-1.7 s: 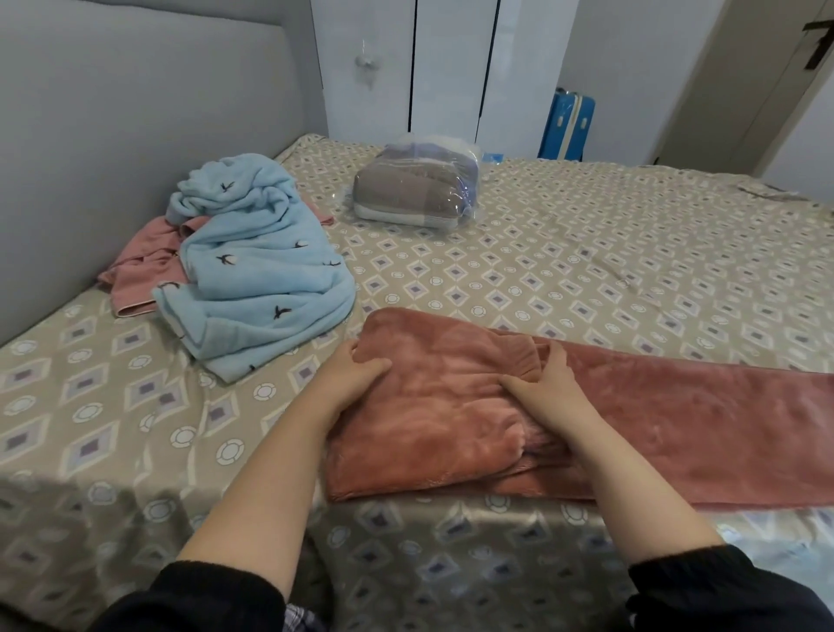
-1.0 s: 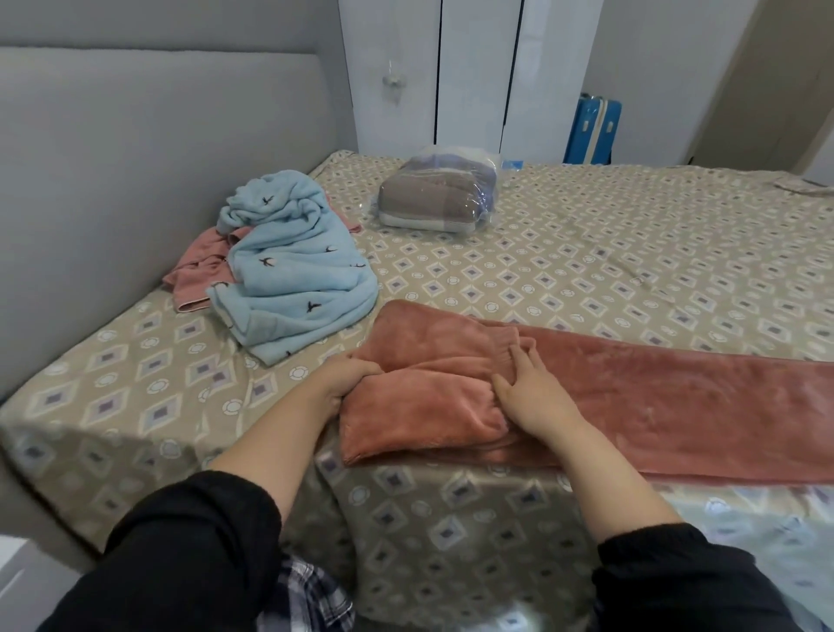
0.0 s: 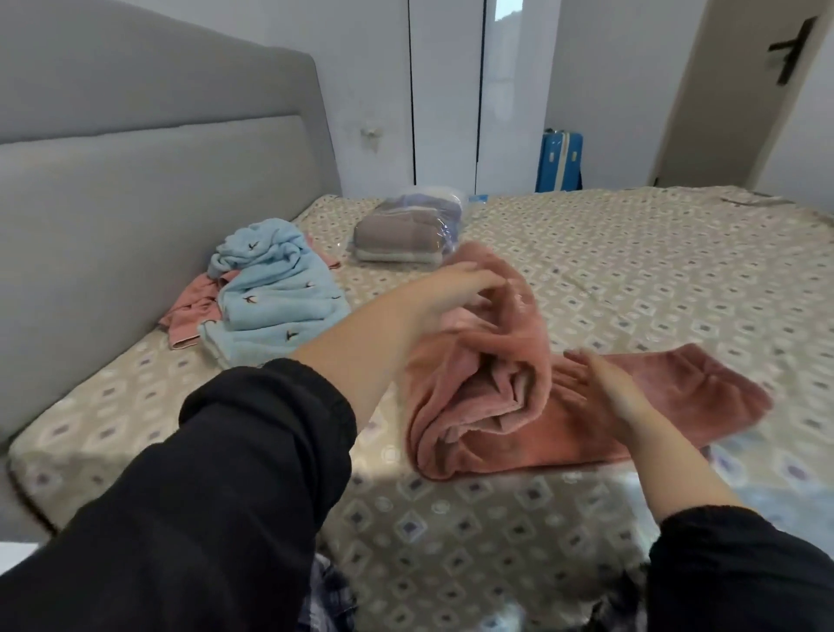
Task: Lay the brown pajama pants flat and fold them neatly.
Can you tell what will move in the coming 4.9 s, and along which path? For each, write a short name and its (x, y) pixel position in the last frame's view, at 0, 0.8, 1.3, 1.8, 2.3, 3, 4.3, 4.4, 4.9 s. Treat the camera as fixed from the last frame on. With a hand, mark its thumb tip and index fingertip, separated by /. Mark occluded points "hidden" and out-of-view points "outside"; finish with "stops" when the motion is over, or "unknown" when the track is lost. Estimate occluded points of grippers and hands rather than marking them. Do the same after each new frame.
brown fleece pajama pants: (502, 378) (486, 386) (479, 381) (480, 382) (479, 382) (482, 382) (466, 389) (459, 387) (425, 360)
left hand: (504, 286)/(500, 280) (411, 365)/(373, 338) (402, 429)/(407, 381) (385, 430)/(393, 428) (373, 450)/(374, 405) (458, 359)/(449, 334) (416, 377)/(409, 389) (407, 378)/(403, 382) (408, 294)/(383, 284)
right hand: (573, 348)/(556, 354) (520, 391)/(544, 362) (529, 435)/(515, 380) (551, 426)/(534, 423) (546, 420)/(556, 394) (500, 364)/(509, 380) (492, 381)/(507, 364) (485, 380)/(500, 362) (460, 358)/(456, 357)

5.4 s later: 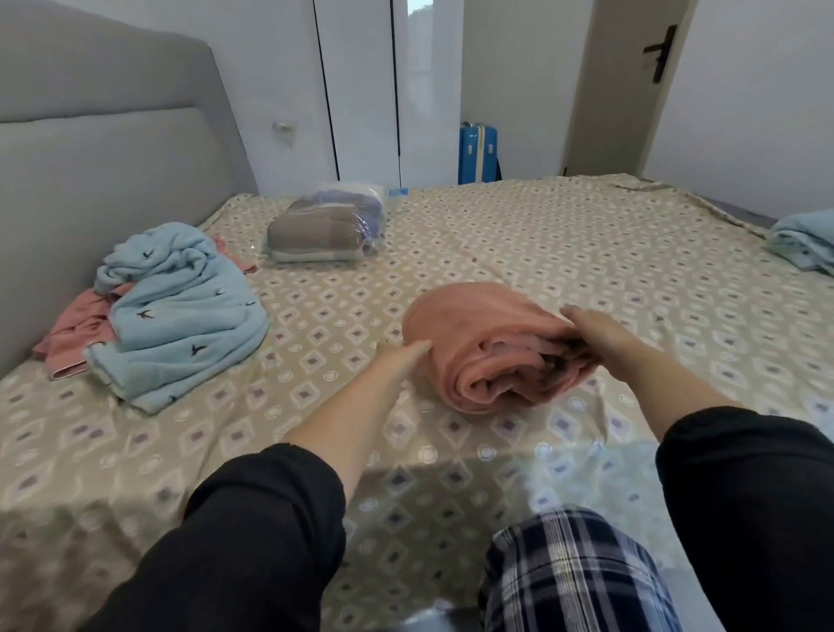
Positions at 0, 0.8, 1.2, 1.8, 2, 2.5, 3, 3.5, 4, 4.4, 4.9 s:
brown fleece pajama pants: (493, 341) (403, 261) (391, 372) (378, 366) (376, 373) (378, 384) (377, 385) (367, 384) (372, 387) (377, 378) (385, 376)
left hand: (434, 341)/(401, 344) (382, 305)/(401, 224) (358, 363)/(361, 348) (328, 325)/(341, 335) (320, 327)/(324, 352) (319, 352)/(325, 352) (318, 356)/(324, 359) (298, 362)/(301, 364) (334, 384)/(332, 371) (320, 370)/(312, 362) (325, 329)/(325, 360)
right hand: (558, 307)/(558, 322) (514, 296)/(509, 296) (449, 334)/(452, 322) (396, 301)/(398, 331) (400, 322)/(419, 315) (318, 317)/(349, 341) (324, 325)/(350, 338) (317, 321)/(340, 332) (325, 318)/(343, 339) (338, 300)/(350, 317) (379, 308)/(396, 339)

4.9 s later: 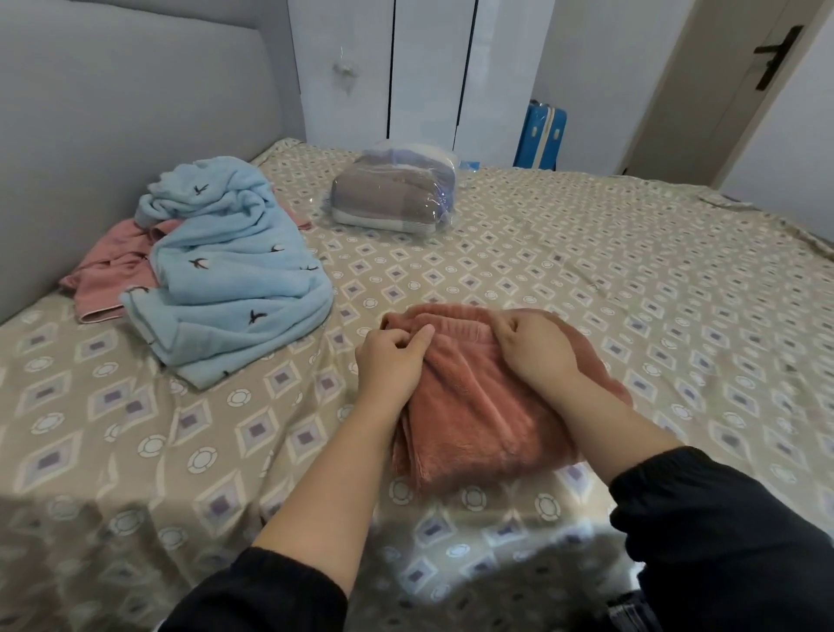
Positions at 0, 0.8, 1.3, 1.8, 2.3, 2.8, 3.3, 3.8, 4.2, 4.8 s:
brown fleece pajama pants: (493, 394) (490, 394) (478, 393) (488, 388) (480, 368) (469, 365) (500, 305) (808, 197) outside outside
left hand: (427, 323)/(422, 361) (476, 388)/(457, 335) (459, 389)/(441, 338) (481, 402)/(472, 331) (467, 455)/(486, 377) (452, 367)/(470, 347) (493, 166)/(518, 159) outside outside outside
right hand: (491, 307)/(507, 349) (507, 294)/(511, 302) (484, 364)/(482, 327) (536, 489)/(518, 395) (514, 445)/(479, 372) (518, 365)/(517, 350) (593, 189)/(580, 171) outside outside outside

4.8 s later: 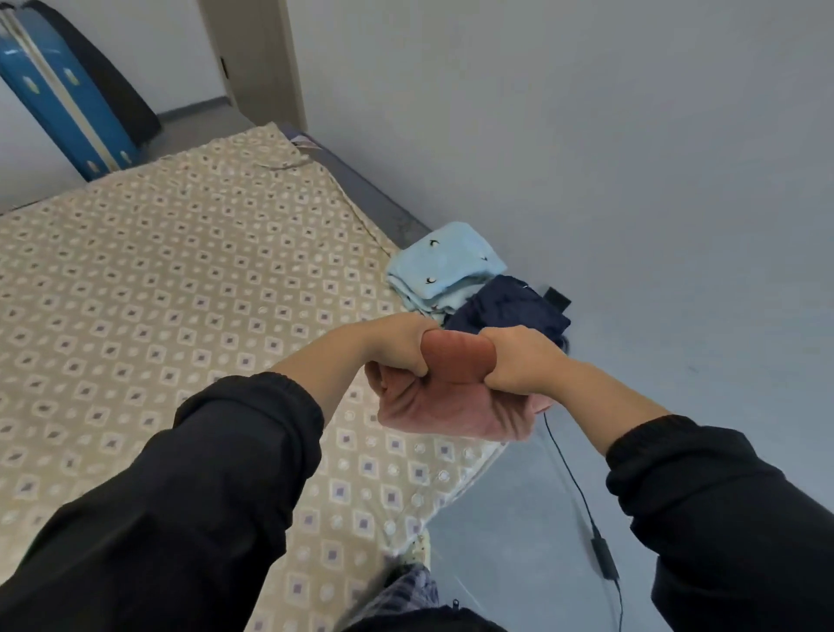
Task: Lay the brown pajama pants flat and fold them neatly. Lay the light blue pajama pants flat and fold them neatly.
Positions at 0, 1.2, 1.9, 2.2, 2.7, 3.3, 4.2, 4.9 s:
brown fleece pajama pants: (456, 388) (502, 334) (503, 316) (504, 297) (504, 297) hidden hidden hidden
left hand: (421, 375)/(442, 357) (496, 306)/(477, 318) (498, 290)/(468, 267) (454, 280)/(424, 250) outside unknown
right hand: (489, 378)/(488, 364) (556, 300)/(547, 302) (519, 274)/(516, 250) (480, 262)/(470, 231) (197, 599)/(152, 503) outside outside outside

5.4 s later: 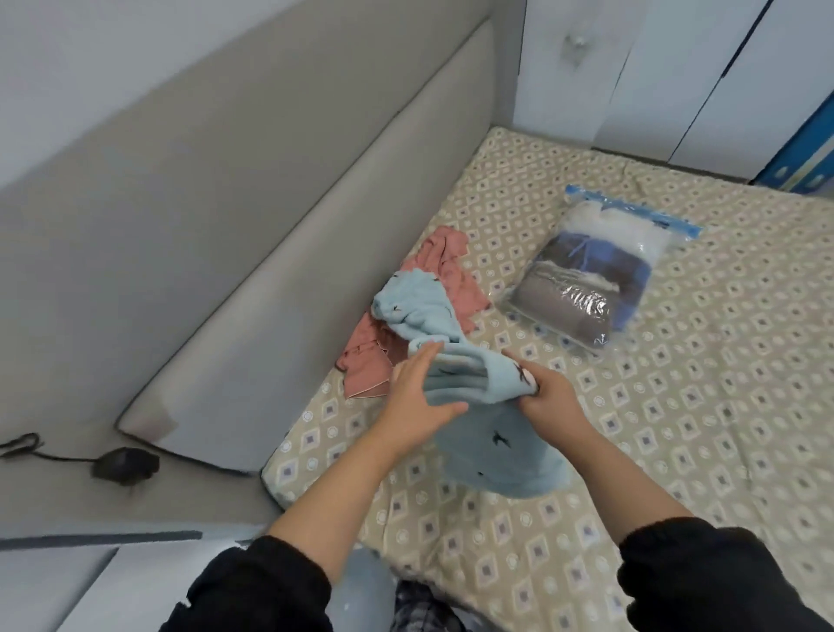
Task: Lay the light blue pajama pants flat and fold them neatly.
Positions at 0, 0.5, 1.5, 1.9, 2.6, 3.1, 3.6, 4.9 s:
light blue patterned pajama pants: (476, 391) (789, 491) (678, 506) (676, 494) (647, 522) (634, 573) (606, 528) (594, 496)
left hand: (466, 401)/(449, 339) outside/(829, 453) (551, 510)/(554, 473) (547, 505)/(549, 488) (525, 540)/(531, 539) outside/(519, 605) (523, 504)/(506, 460) (433, 475)/(419, 448)
right hand: (520, 392)/(500, 357) outside (572, 530)/(582, 494) (580, 521)/(588, 499) (591, 581)/(582, 558) outside (624, 561)/(677, 548) (560, 532)/(573, 516)

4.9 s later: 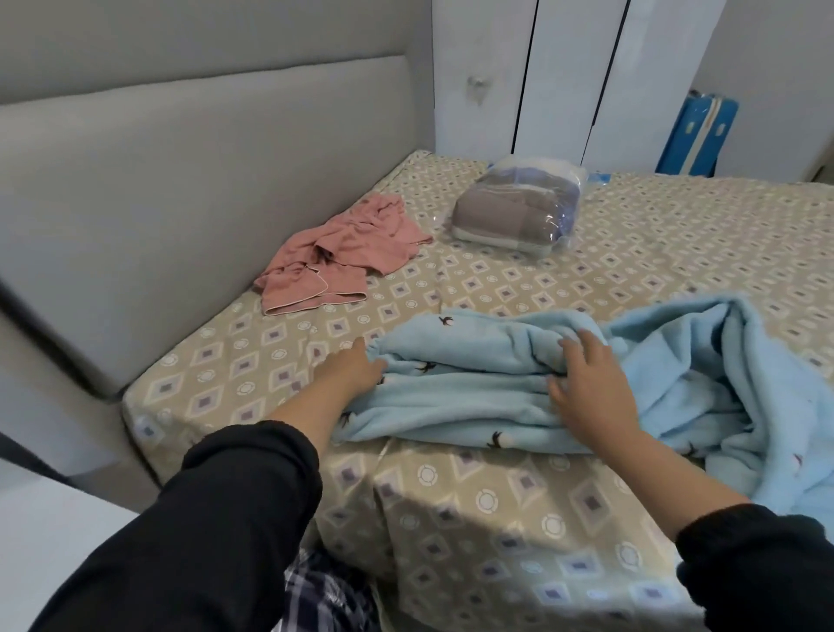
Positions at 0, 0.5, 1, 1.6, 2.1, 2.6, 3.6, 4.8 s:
light blue patterned pajama pants: (586, 378) (541, 415) (535, 411) (534, 384) (552, 394) (546, 396) (556, 407) (530, 382)
left hand: (381, 358)/(361, 340) (368, 410)/(353, 393) (398, 338)/(402, 324) (406, 341)/(399, 319) (413, 413)/(410, 381) (338, 422)/(311, 389) (504, 447)/(488, 408) (637, 485)/(628, 426)
right hand: (555, 380)/(567, 355) (533, 389)/(525, 386) (540, 367)/(530, 365) (480, 359)/(486, 336) (486, 420)/(486, 389) (495, 458)/(495, 418) (636, 465)/(635, 461) (772, 393)/(773, 327)

